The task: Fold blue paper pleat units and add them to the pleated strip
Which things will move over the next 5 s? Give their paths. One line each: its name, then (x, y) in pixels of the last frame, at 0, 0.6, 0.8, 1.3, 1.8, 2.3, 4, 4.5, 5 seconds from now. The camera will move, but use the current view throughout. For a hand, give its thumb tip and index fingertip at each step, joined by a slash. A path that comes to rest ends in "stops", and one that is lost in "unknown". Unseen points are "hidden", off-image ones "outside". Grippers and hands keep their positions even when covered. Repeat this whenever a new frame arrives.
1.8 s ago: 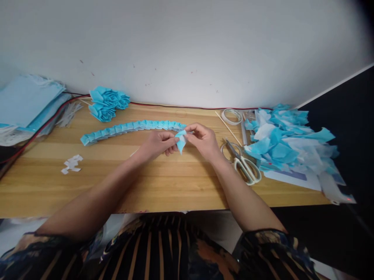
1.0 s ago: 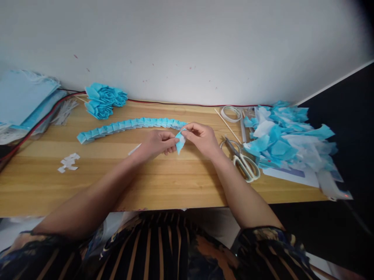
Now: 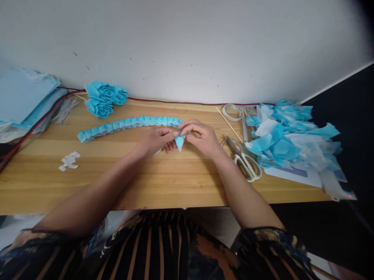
small folded blue paper unit: (180, 141) (175, 128) (176, 129) (178, 124) (179, 126) (181, 130) (190, 124) stops
left hand: (182, 134)/(175, 144) (174, 124)/(173, 133) (176, 125)/(173, 134) (176, 128)/(173, 138) (176, 131)/(173, 141) (175, 132)/(171, 143) unknown
right hand: (186, 135)/(182, 138) (182, 128)/(185, 132) (177, 133)/(181, 136) (181, 130)/(184, 134) (182, 129)/(184, 131) (182, 125)/(186, 137) (189, 122)/(192, 127) stops

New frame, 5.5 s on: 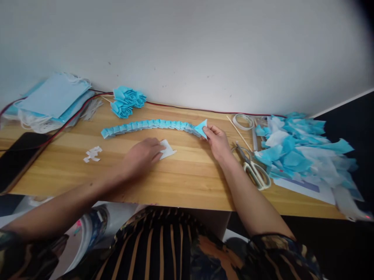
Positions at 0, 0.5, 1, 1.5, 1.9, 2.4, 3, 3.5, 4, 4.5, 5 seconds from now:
small folded blue paper unit: (202, 129) (195, 134) (192, 141) (189, 136) (189, 138) (186, 130) (187, 133) (189, 134) (188, 138) stops
left hand: (160, 151)/(164, 150) (192, 133)/(190, 140) (190, 139)/(184, 146) (187, 135)/(182, 143) (190, 138)/(184, 145) (189, 133)/(183, 138) (190, 137)/(182, 143) (190, 137)/(184, 144) (189, 140)/(183, 146) (189, 142)/(183, 148) (189, 139)/(185, 146)
right hand: (201, 127)/(203, 132) (195, 131)/(197, 134) (195, 131)/(194, 137) (196, 130)/(194, 138) (190, 135)/(195, 142) (191, 140)/(187, 137) (189, 139)/(191, 130) (189, 140)/(188, 136) (190, 138)/(190, 136) (192, 137)/(191, 138) (196, 136)/(187, 136)

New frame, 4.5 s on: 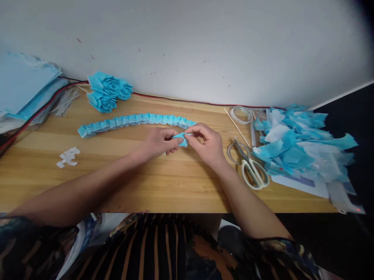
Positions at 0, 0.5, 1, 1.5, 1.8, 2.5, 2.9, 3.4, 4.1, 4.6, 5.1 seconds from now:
left hand: (182, 141)/(176, 147) (182, 137)/(177, 145) (185, 137)/(178, 144) (182, 136)/(178, 142) (182, 137)/(176, 143) (183, 128)/(178, 138) (181, 127)/(176, 137) (182, 137)/(179, 139) (178, 134)/(176, 139) (182, 137)/(179, 142) (182, 138)/(178, 143)
right hand: (185, 135)/(184, 136) (190, 134)/(180, 134) (190, 133)/(177, 133) (193, 129)/(185, 124) (184, 136)/(186, 137) (188, 134)/(191, 138) (186, 136)/(189, 139) (185, 137)/(188, 140) (189, 131)/(186, 137) (248, 137)/(241, 136) (236, 137)/(233, 139)

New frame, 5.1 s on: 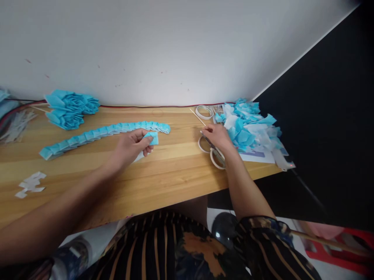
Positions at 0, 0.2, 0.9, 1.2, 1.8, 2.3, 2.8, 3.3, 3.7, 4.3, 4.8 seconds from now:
small folded blue paper unit: (153, 138) (152, 139) (153, 138) (153, 138) (153, 139) (158, 145) (159, 147) (159, 147) (158, 145) (156, 143) (157, 147)
small piece of white tape: hidden hidden (203, 131) (204, 130) (205, 128) (169, 139) (162, 141) (160, 143) (159, 141) hidden hidden
left hand: (154, 139)/(152, 144) (154, 138)/(151, 143) (154, 138)/(151, 144) (154, 138)/(151, 144) (154, 138)/(151, 144) (159, 145)/(155, 150) (163, 147)/(156, 151) (162, 144)/(157, 150) (160, 143)/(156, 149) (158, 140)/(155, 145) (158, 148)/(156, 151)
right hand: (203, 131)/(201, 133) (204, 130)/(202, 132) (209, 124)/(204, 128) (203, 130)/(203, 131) (209, 126)/(207, 128) (174, 136)/(169, 140) (167, 140)/(162, 140) (165, 140)/(161, 141) (164, 142)/(159, 143) (163, 145)/(155, 143) (162, 147)/(156, 136)

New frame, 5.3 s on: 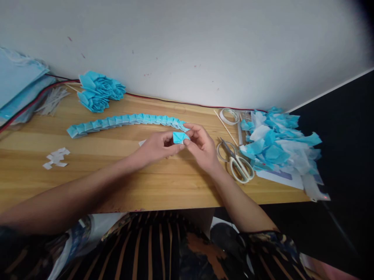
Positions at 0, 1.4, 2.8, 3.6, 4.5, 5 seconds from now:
small piece of white tape: hidden hidden (219, 145) (221, 143) (184, 136) (180, 144)
left hand: (184, 146)/(175, 148) (182, 144)/(173, 147) (181, 144)/(174, 149) (182, 144)/(174, 152) (176, 142)/(172, 150) (176, 143)/(172, 151)
right hand: (184, 140)/(182, 127) (232, 133)/(227, 128) (223, 142)/(220, 142) (226, 138)/(224, 141) (189, 138)/(185, 141) (187, 139)/(182, 143)

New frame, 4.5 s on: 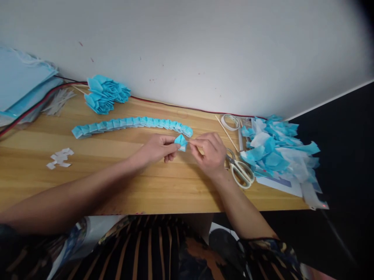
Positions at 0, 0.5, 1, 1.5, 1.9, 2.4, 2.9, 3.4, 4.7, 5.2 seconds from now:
small piece of white tape: (187, 141) (184, 148) (182, 148) (183, 142) (185, 144) (188, 146) (189, 145) (189, 142) hidden (186, 142)
left hand: (179, 147)/(175, 154) (179, 147)/(175, 155) (179, 145)/(176, 152) (180, 143)/(176, 150) (182, 149)/(175, 153) (180, 146)/(175, 150) (181, 147)/(175, 152) (181, 140)/(176, 147) (181, 150)/(171, 153) (181, 145)/(171, 150)
right hand: (192, 143)/(189, 145) (190, 144)/(185, 148) (188, 145)/(183, 146) (193, 142)/(186, 133) (184, 146)/(182, 135) (192, 138)/(186, 131) (195, 134)/(187, 130) (184, 146)/(181, 132) stops

